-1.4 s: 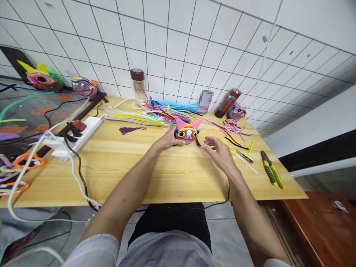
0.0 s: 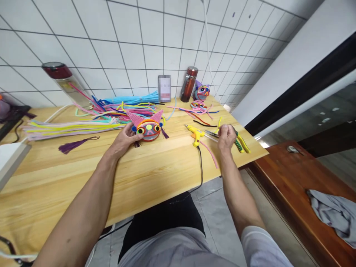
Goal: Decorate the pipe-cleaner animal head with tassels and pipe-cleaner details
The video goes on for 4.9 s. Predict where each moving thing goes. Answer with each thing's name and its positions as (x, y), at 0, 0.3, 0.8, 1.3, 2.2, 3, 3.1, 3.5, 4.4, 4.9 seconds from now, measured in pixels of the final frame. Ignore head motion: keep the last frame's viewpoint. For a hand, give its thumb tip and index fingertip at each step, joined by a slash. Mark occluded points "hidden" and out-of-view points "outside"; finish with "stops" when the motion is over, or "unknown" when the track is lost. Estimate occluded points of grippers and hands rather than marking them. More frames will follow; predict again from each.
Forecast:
short pink pipe cleaner: (211, 153) (211, 153) (218, 139) (207, 113) hidden hidden hidden hidden hidden hidden
left hand: (145, 135)/(140, 123) (123, 119)/(129, 120) (103, 109)/(114, 114) (108, 117)/(121, 127) (113, 119)/(116, 128) (109, 117)/(122, 128) (110, 117)/(122, 128) (108, 117)/(124, 129) (117, 121)/(120, 122) (120, 125)/(114, 120)
right hand: (225, 125)/(219, 130) (220, 129)/(217, 134) (224, 138)/(222, 139) (214, 116)/(210, 115) (216, 123)/(213, 118) (215, 122)/(212, 118) (215, 124)/(212, 121) (210, 120)/(209, 121) (212, 120)/(213, 127) (208, 121)/(210, 128)

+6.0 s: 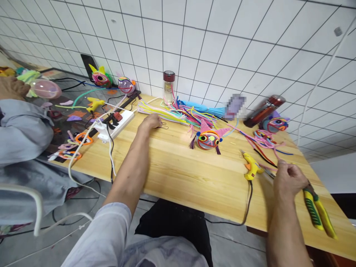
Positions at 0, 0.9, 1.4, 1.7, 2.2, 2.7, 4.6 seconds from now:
purple tassel: (149, 120) (144, 112) (146, 110) (151, 124) stops
right hand: (280, 162)/(279, 169) (277, 162)/(277, 169) (276, 162)/(276, 169) (276, 162)/(276, 168) (276, 162)/(276, 168) (277, 162)/(277, 168) (176, 247)/(170, 245)

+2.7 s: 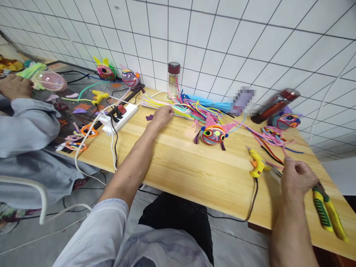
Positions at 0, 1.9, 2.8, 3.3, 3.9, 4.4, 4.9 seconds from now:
left hand: (170, 114)/(173, 115) (189, 120)/(186, 126) (189, 121)/(188, 127) (193, 113)/(191, 121) (188, 107)/(188, 107) (193, 112)/(194, 115) (193, 113)/(193, 115)
right hand: (286, 160)/(286, 166) (178, 239)/(172, 236) (173, 244)/(169, 234) (275, 205)/(269, 203) (284, 144)/(282, 144) (281, 146)/(278, 150) (266, 144)/(267, 145)

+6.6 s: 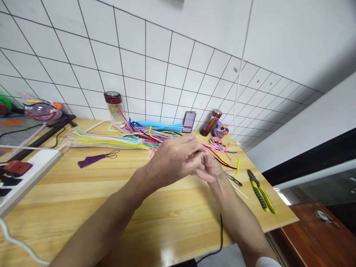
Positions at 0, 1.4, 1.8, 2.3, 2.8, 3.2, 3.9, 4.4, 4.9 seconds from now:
left hand: (198, 150)/(200, 158) (191, 154)/(194, 162) (190, 156)/(190, 166) (190, 154)/(191, 164) (187, 160)/(187, 166) (190, 158)/(188, 166) (189, 160)/(189, 165) (190, 164)/(186, 171) (190, 160)/(188, 165)
right hand: (206, 158)/(190, 157) (198, 159)/(195, 160) (196, 161)/(195, 162) (196, 161)/(196, 162) (192, 163)/(193, 163) (192, 163)/(194, 163) (194, 162)/(194, 158) (190, 164)/(193, 164) (193, 162)/(196, 161)

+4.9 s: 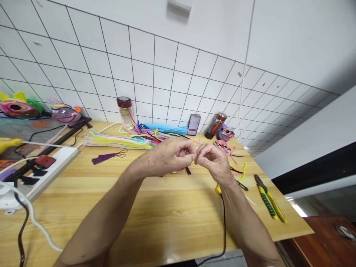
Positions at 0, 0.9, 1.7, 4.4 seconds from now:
left hand: (192, 159)/(190, 163) (188, 160)/(189, 164) (187, 159)/(184, 162) (133, 139)/(138, 137)
right hand: (195, 160)/(198, 160) (193, 160)/(196, 161) (192, 162)/(195, 162) (221, 159)/(220, 156)

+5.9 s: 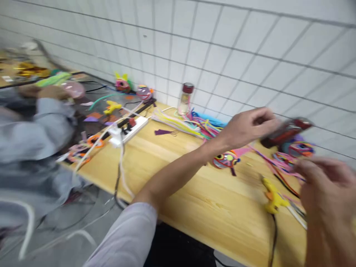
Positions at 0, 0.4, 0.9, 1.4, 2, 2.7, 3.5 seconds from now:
left hand: (283, 117)/(270, 129) (315, 155)/(310, 158) (304, 165)/(314, 168) (313, 168)/(326, 172) (308, 165)/(321, 175) (292, 160)/(292, 172) (293, 162)/(297, 171)
right hand: (292, 160)/(302, 160) (325, 159)/(309, 158) (331, 165)/(312, 166) (343, 170)/(321, 170) (342, 171)/(320, 171) (311, 167)/(300, 169) (312, 170)/(298, 171)

